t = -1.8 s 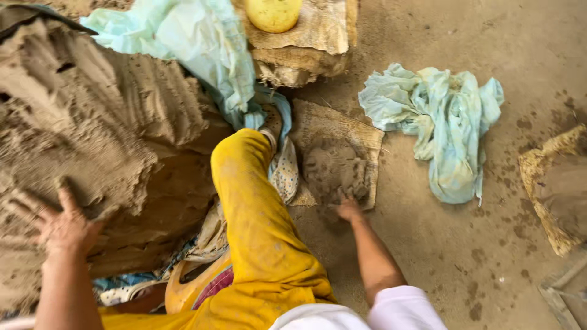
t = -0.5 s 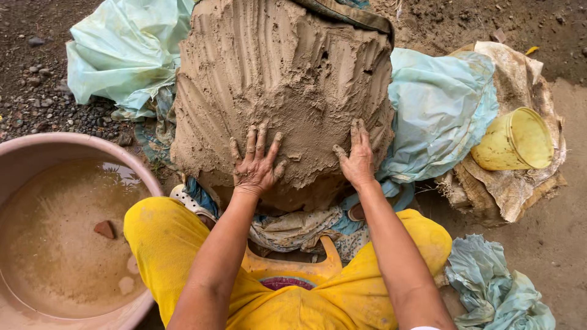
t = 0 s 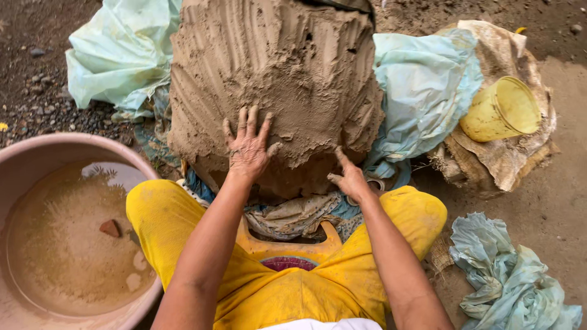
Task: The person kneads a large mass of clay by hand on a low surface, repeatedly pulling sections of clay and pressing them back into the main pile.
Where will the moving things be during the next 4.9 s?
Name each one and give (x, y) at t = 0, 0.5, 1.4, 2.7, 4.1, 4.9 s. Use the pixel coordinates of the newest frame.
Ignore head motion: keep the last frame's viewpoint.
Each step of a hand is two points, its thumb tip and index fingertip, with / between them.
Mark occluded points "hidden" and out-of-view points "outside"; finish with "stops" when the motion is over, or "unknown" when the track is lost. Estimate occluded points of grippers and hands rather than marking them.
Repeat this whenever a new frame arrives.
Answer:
kneaded lump of brown clay: hidden hidden hidden (289, 91) (291, 106) (287, 99)
dark green muddy cloth: (347, 5) (347, 5) outside outside stops
left hand: (279, 141)/(270, 111) (271, 122)/(262, 95) (272, 112)/(257, 88) (278, 118)/(262, 89) (298, 123)/(276, 93) (298, 139)/(259, 95)
right hand: (330, 174)/(338, 145) (367, 116)/(372, 104) outside (302, 91)/(319, 67) (330, 40)/(331, 41) (317, 63)/(310, 71)

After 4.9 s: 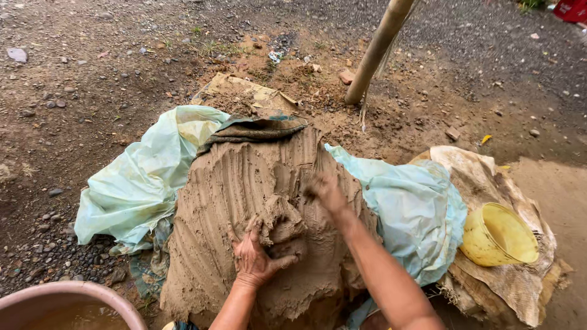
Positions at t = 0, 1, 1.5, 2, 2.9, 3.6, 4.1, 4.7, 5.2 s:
kneaded lump of brown clay: (281, 223) (285, 223) (284, 230) (280, 225) (284, 207) (285, 225) (281, 221) (300, 273) (308, 259)
left hand: (292, 263)/(253, 218) (297, 254)/(259, 216) (258, 244)/(253, 214) (277, 244)/(258, 200) (294, 226)/(274, 196) (224, 229)/(176, 221) (266, 239)/(230, 207) (318, 316)/(294, 264) (301, 295)/(281, 231)
right hand: (309, 184)/(303, 189) (318, 160)/(316, 158) (397, 267)/(404, 217) (328, 223)/(327, 214) (354, 174)/(353, 172) (397, 263)/(389, 244) (311, 236)/(314, 228) (306, 264)/(314, 231) (327, 275)/(346, 226)

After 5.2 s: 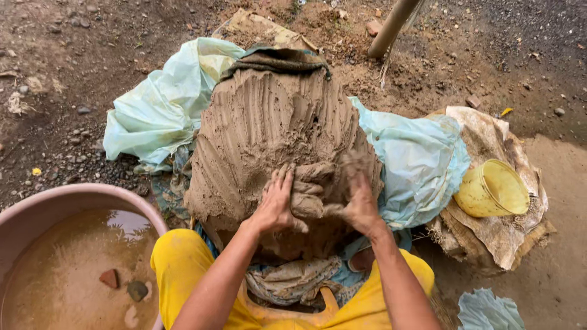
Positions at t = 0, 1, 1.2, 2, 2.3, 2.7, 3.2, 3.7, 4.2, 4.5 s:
kneaded lump of brown clay: (311, 190) (307, 174) (306, 177) (309, 168) stops
left hand: (302, 217)/(289, 162) (308, 187)/(286, 151) (296, 187)/(285, 155) (288, 178)/(283, 162) (277, 172)/(282, 161) (306, 179)/(283, 164) (296, 160)/(284, 156) (314, 204)/(289, 165) (290, 186)/(283, 162) (301, 183)/(287, 162)
right hand: (326, 202)/(347, 163) (330, 163)/(326, 148) (327, 166)/(331, 146) (325, 162)/(336, 143) (314, 192)/(334, 158) (336, 168)/(337, 143) (317, 193)/(341, 159) (342, 170)/(341, 148) (323, 186)/(345, 152) (316, 186)/(343, 154)

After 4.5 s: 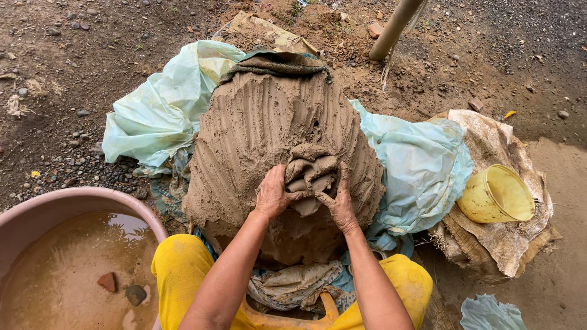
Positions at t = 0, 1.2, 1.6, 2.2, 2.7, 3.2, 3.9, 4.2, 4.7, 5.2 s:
kneaded lump of brown clay: (310, 175) (310, 230) (297, 191) (307, 194) (308, 155) (306, 194) (312, 160) (311, 195) (311, 168) (312, 164)
left hand: (299, 189)/(285, 168) (281, 236)/(289, 213) (328, 197)/(355, 171) (296, 212)/(285, 175) (290, 154)/(285, 145) (289, 202)/(297, 170) (290, 163)/(295, 145) (309, 226)/(294, 167) (291, 161)/(298, 146) (307, 170)/(300, 148)
right hand: (314, 193)/(342, 161) (300, 244)/(323, 212) (326, 211)/(337, 197) (308, 217)/(329, 183) (324, 162)/(329, 144) (330, 211)/(325, 178) (315, 170)/(326, 145) (312, 225)/(336, 181) (333, 179)/(332, 157) (327, 181)/(336, 151)

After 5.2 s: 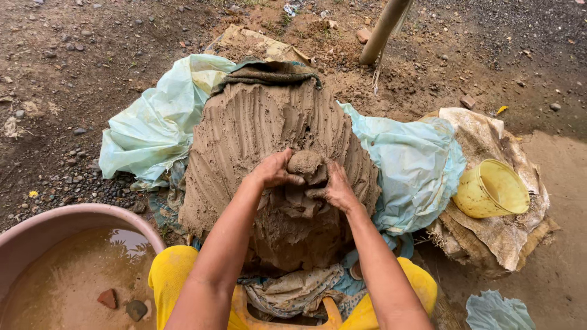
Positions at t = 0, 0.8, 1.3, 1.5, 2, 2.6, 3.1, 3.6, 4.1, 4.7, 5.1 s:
kneaded lump of brown clay: (306, 172) (306, 165) (306, 165) (304, 170) (305, 170) (302, 170) (305, 211) (312, 175) (310, 189) (311, 184) (314, 174)
left hand: (300, 179)/(292, 156) (294, 162)/(289, 154) (298, 158)/(288, 151) (299, 158)/(290, 152) (298, 158)/(288, 151) (301, 179)/(284, 159) (303, 239)/(296, 197) (293, 168)/(297, 159) (309, 216)/(298, 172) (290, 183)/(301, 165) (295, 160)/(300, 157)
right hand: (322, 188)/(330, 158) (301, 188)/(311, 174) (299, 187)/(307, 178) (306, 203)/(310, 199) (329, 300)/(323, 294) (322, 157)/(326, 148) (316, 236)/(321, 201) (333, 172)/(331, 163) (308, 215)/(332, 176) (325, 199)/(330, 173) (339, 172)/(333, 152)

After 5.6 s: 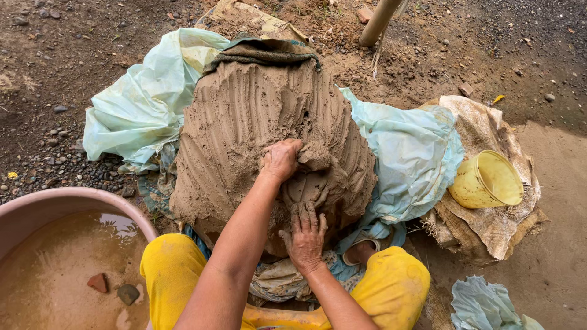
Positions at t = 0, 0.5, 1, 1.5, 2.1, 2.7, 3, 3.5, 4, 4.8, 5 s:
kneaded lump of brown clay: (310, 171) (309, 169) (311, 169) (311, 169) (308, 174) (307, 167) (305, 194) (301, 193) (310, 159) (308, 173) (312, 160)
left hand: (290, 156)/(295, 152) (287, 156)/(295, 152) (286, 153)/(294, 151) (285, 157)/(293, 155) (286, 161)/(292, 158) (286, 159)/(294, 155) (293, 219)/(295, 181) (288, 198)/(298, 181) (292, 153)/(298, 146) (299, 163)/(302, 155) (298, 149)/(302, 145)
right hand: (282, 227)/(297, 209) (297, 208)/(302, 200) (310, 219)/(307, 205) (305, 222)/(305, 201) (296, 270)/(295, 262) (356, 140)/(349, 121) (312, 203)/(320, 177) (316, 208)/(319, 190) (325, 163)/(329, 148) (323, 174)/(322, 155) (327, 163)/(326, 144)

